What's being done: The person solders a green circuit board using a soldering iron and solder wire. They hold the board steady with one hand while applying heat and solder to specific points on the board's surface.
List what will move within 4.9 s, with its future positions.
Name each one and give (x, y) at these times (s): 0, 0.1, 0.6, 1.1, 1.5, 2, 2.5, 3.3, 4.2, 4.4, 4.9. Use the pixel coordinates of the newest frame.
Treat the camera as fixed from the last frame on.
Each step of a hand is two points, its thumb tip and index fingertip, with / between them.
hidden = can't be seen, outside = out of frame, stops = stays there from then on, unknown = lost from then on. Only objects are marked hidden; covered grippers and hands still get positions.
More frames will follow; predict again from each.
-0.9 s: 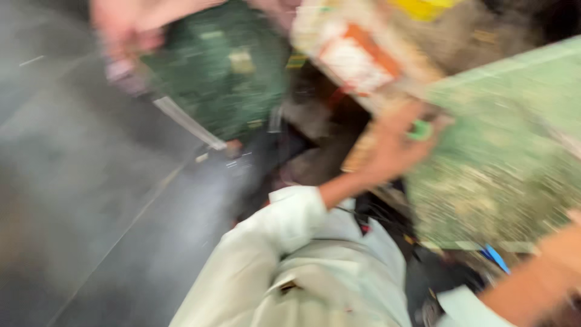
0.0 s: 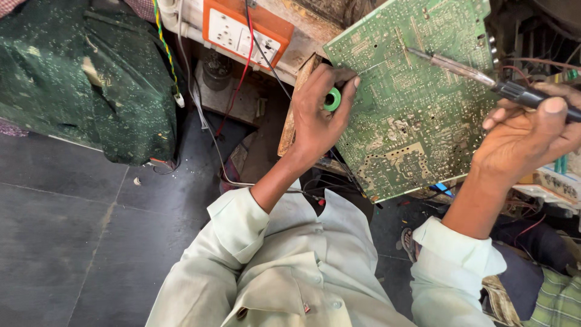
right hand: (552, 108)/(545, 100) (555, 107)/(545, 100) (550, 106)/(535, 100) stops

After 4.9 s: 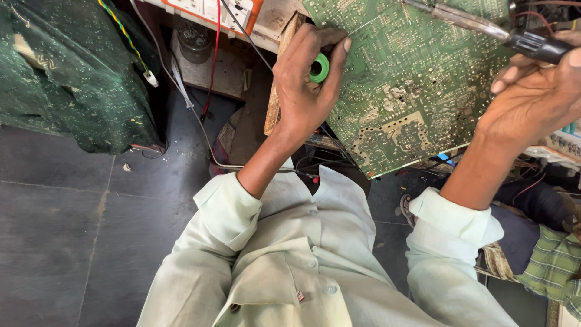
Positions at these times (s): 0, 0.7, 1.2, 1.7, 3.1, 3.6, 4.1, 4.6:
right hand: (575, 60)/(551, 51) (571, 62)/(546, 55) (572, 62)/(546, 55) (570, 67)/(543, 59) (567, 68)/(540, 60) (568, 71)/(538, 62) (569, 73)/(533, 64) (568, 71)/(539, 61)

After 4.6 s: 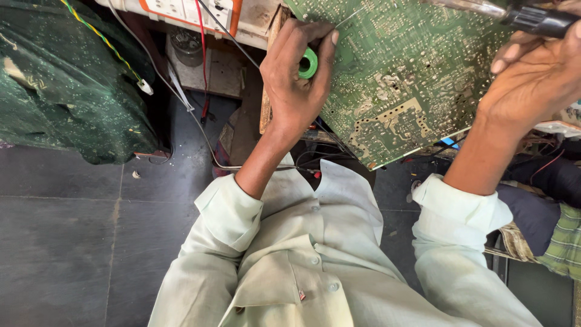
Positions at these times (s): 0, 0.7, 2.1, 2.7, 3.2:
right hand: (579, 39)/(547, 31) (580, 37)/(547, 31) (580, 42)/(541, 39) outside/(534, 47) outside/(534, 45)

